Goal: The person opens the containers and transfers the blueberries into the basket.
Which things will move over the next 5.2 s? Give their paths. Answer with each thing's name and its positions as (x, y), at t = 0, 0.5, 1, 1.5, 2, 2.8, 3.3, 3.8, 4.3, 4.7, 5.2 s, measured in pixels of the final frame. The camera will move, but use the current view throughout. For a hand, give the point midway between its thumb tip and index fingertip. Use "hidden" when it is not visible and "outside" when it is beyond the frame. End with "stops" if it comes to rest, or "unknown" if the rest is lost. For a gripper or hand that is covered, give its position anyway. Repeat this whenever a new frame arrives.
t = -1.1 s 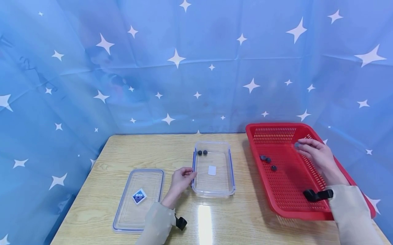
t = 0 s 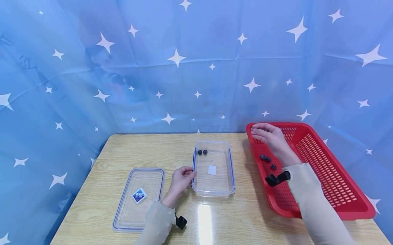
blueberry: (205, 152) (205, 152) (205, 152) (205, 152) (205, 152) (205, 153) (205, 153) (205, 152) (208, 142) (218, 132) (237, 125)
right hand: (258, 128) (242, 127) (227, 132) (215, 139) (212, 144) (210, 152) (209, 154) (210, 152) (213, 142) (224, 131) (243, 124)

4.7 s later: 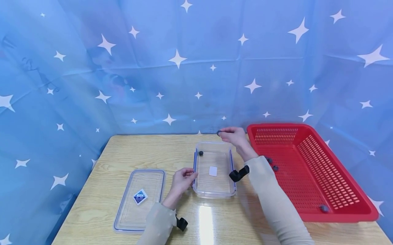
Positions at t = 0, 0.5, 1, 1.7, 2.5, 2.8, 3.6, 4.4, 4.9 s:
blueberry: (219, 133) (238, 126) (260, 126) (283, 141) hidden hidden hidden hidden hidden
right hand: (225, 132) (244, 125) (267, 126) (290, 141) (286, 138) (271, 132) (235, 132) (214, 142) (210, 148)

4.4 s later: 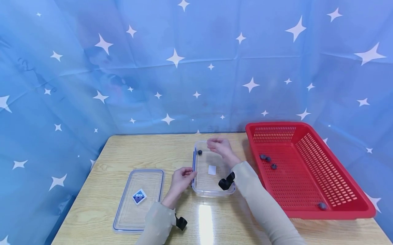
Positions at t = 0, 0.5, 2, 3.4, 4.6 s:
blueberry: (200, 152) (200, 152) (199, 156) (236, 128) (289, 137)
right hand: (213, 141) (209, 147) (204, 157) (241, 128) (294, 138)

